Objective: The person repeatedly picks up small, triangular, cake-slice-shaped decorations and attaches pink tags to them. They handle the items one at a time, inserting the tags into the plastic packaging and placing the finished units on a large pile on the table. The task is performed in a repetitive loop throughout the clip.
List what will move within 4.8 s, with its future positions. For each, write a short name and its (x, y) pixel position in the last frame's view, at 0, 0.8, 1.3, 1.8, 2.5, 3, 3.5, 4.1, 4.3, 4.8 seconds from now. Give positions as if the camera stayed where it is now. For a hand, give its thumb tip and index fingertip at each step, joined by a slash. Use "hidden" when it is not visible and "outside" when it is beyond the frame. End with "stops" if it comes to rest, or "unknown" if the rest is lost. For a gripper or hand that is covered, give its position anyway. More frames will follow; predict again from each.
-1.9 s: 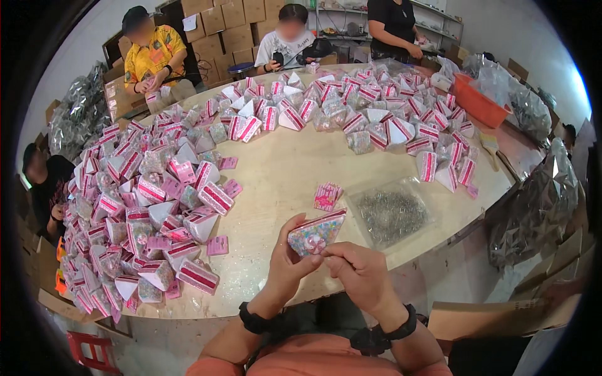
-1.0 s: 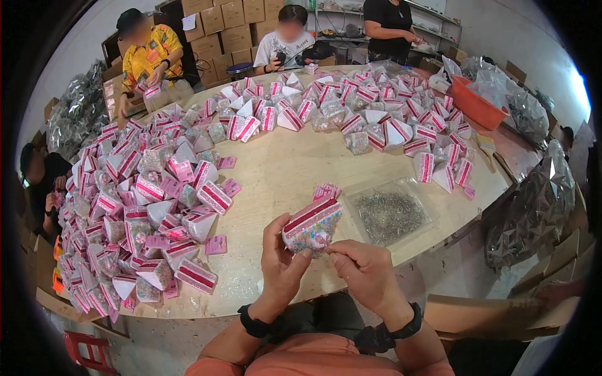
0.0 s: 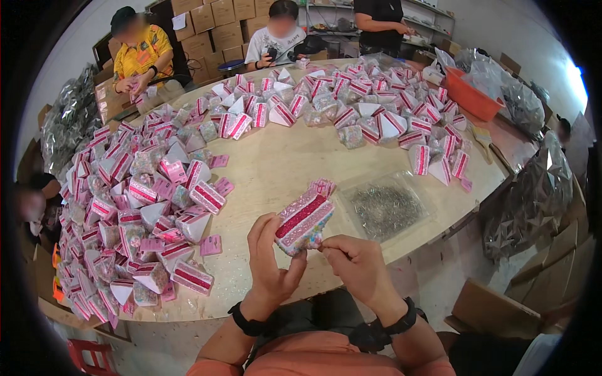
pink cake-slice ornament: (304, 223) (305, 222) (303, 225) (302, 226) (305, 226) (308, 227) (307, 229) (303, 237) stops
left hand: (300, 250)/(278, 218) (299, 249)/(280, 221) (302, 253)/(280, 220) (300, 253)/(279, 221) (299, 251)/(284, 222) (302, 251)/(289, 223) (299, 254)/(288, 224) (301, 262)/(282, 232) (300, 264)/(282, 237) (310, 258)/(283, 233)
right hand: (329, 250)/(323, 247) (329, 248)/(321, 247) (328, 250)/(319, 254) (324, 250)/(317, 252) (326, 251)/(328, 252) (328, 248)/(326, 246) (325, 255)/(329, 256) (324, 258)/(326, 257) (324, 258)/(324, 265) (320, 260)/(321, 260)

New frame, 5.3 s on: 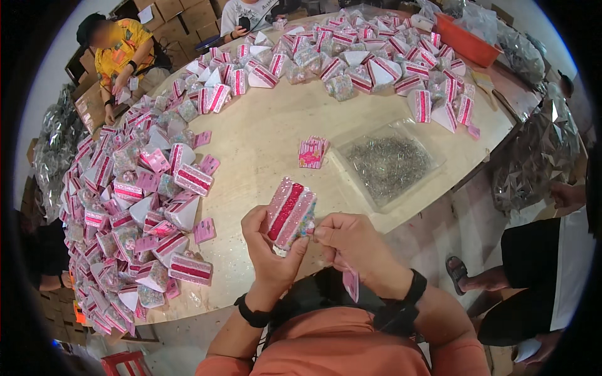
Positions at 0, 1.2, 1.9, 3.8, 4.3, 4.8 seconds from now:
pink cake-slice ornament: (291, 214) (292, 214) (297, 214) (143, 196) stops
left hand: (309, 239)/(264, 207) (311, 237)/(268, 212) (312, 237)/(273, 210) (151, 192)/(133, 175) (308, 164)/(305, 143) (310, 165)/(300, 149)
right hand: (316, 231)/(318, 237) (330, 239)/(331, 236) (330, 236)/(327, 230) (386, 170)/(387, 163) (393, 150)/(397, 149) (391, 147)/(393, 144)

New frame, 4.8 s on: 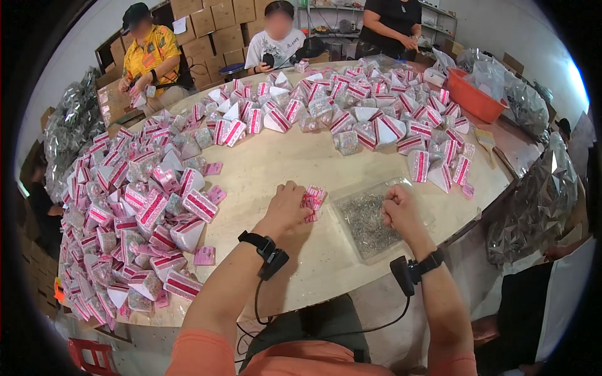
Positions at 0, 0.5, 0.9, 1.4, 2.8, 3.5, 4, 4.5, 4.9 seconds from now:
pink cake-slice ornament: (419, 166) (419, 166) (419, 166) (419, 166) (419, 166) (419, 166) (419, 166) (419, 167) (436, 191)
pink paper tag: (311, 204) (305, 227) (314, 255) (347, 276) (414, 332) hidden hidden (439, 322) (441, 323)
left hand: (309, 212)/(302, 196) (303, 210)/(302, 218) (306, 233)/(314, 244) (322, 260)/(316, 245) (410, 304)/(401, 303) (463, 261)/(451, 258) (426, 156)/(409, 151) (424, 151)/(414, 152) (422, 191)/(426, 182)
right hand: (384, 205)/(386, 203) (385, 213)/(384, 213) (345, 242)/(345, 241) (345, 246)/(339, 240) (407, 306)/(411, 298) (451, 307)/(452, 301) (444, 305)/(442, 302) (445, 302)/(441, 300) (446, 301)/(443, 297)

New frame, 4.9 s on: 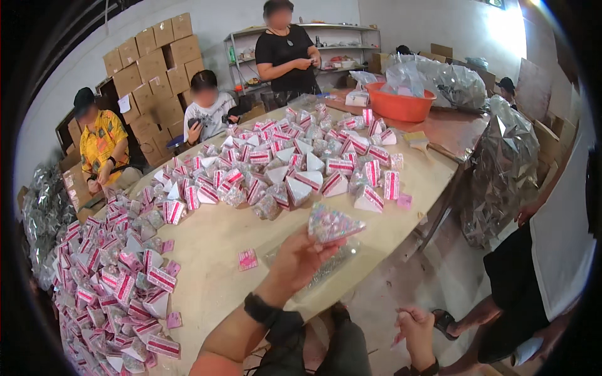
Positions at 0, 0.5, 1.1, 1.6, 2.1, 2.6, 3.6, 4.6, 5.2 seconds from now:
pink cake-slice ornament: (332, 226) (282, 287) (259, 291) (262, 291) (263, 292) (266, 292) (258, 291) (260, 294) (264, 295)
pink paper tag: (398, 338) hidden hidden hidden hidden hidden (289, 340) (305, 352) (300, 351)
left hand: (316, 231)/(327, 218) (272, 299)/(271, 275) (261, 306)/(246, 279) (268, 308)/(246, 279) (275, 309)/(246, 282) (269, 308)/(251, 282) (265, 310)/(248, 288) (262, 314)/(244, 291) (263, 311)/(253, 292)
right hand: (400, 316)/(396, 313) (308, 325)/(307, 314) (281, 316)/(277, 308) (288, 315)/(283, 307) (291, 313)/(288, 308) (287, 312)/(283, 305) (279, 320)/(274, 316) (279, 319)/(278, 314) (281, 321)/(278, 318)

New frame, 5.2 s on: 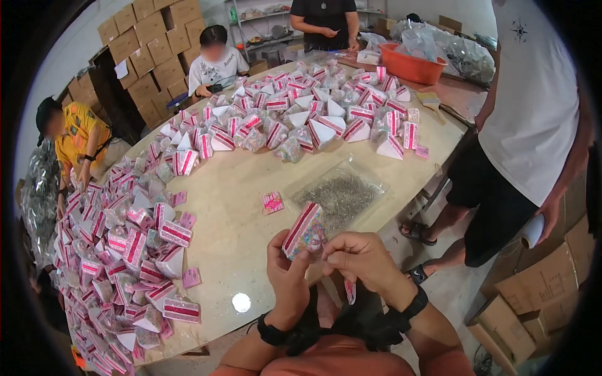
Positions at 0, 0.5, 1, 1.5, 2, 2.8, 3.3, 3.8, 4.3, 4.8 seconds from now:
pink cake-slice ornament: (305, 232) (305, 234) (305, 234) (304, 232) (304, 232) (303, 228) (302, 230) (293, 232) (293, 231) (286, 233)
pink paper tag: (350, 290) (354, 292) (358, 293) (356, 294) (355, 294) (360, 292) (365, 291) (353, 288) (341, 286) (329, 283)
left hand: (304, 250)/(289, 232) (307, 254)/(287, 232) (308, 255)/(285, 232) (310, 255)/(281, 231) (309, 254)/(282, 231) (311, 254)/(277, 227) (310, 256)/(280, 228) (304, 257)/(272, 231) stops
right hand: (329, 257)/(324, 255) (332, 260)/(325, 255) (331, 260)/(327, 256) (328, 256)/(325, 252) (328, 257)/(324, 251) (329, 249)/(326, 250) (330, 250)/(328, 250) (322, 249)/(326, 245) (317, 252)/(320, 247) (309, 249)/(309, 244)

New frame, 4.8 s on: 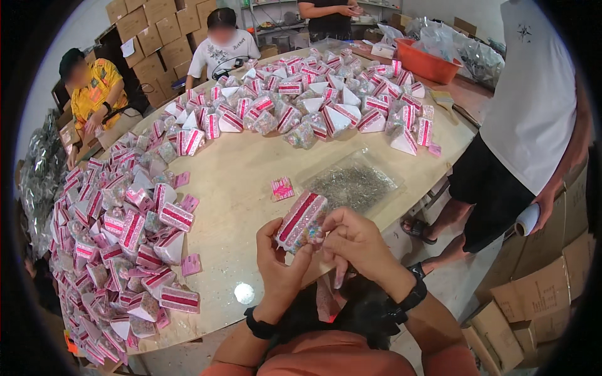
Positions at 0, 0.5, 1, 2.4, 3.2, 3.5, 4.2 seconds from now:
pink cake-slice ornament: (302, 223) (268, 216) hidden (194, 237) stops
pink paper tag: (340, 276) (321, 264) (223, 228) stops
pink paper tag: (282, 188) (282, 188) (282, 188) (271, 197) (291, 211) (295, 213) (313, 229)
left hand: (309, 245)/(282, 219) (268, 234)/(251, 217) (216, 231)/(197, 213) (259, 185)/(262, 193) (278, 198)/(285, 204) (283, 200)/(290, 207) (303, 216)/(310, 224)
right hand: (325, 240)/(325, 235) (319, 242)/(322, 243) (355, 199)/(353, 197) (354, 177)/(353, 176) (370, 175)/(366, 167) (371, 178)/(372, 175) (346, 224)/(344, 224)

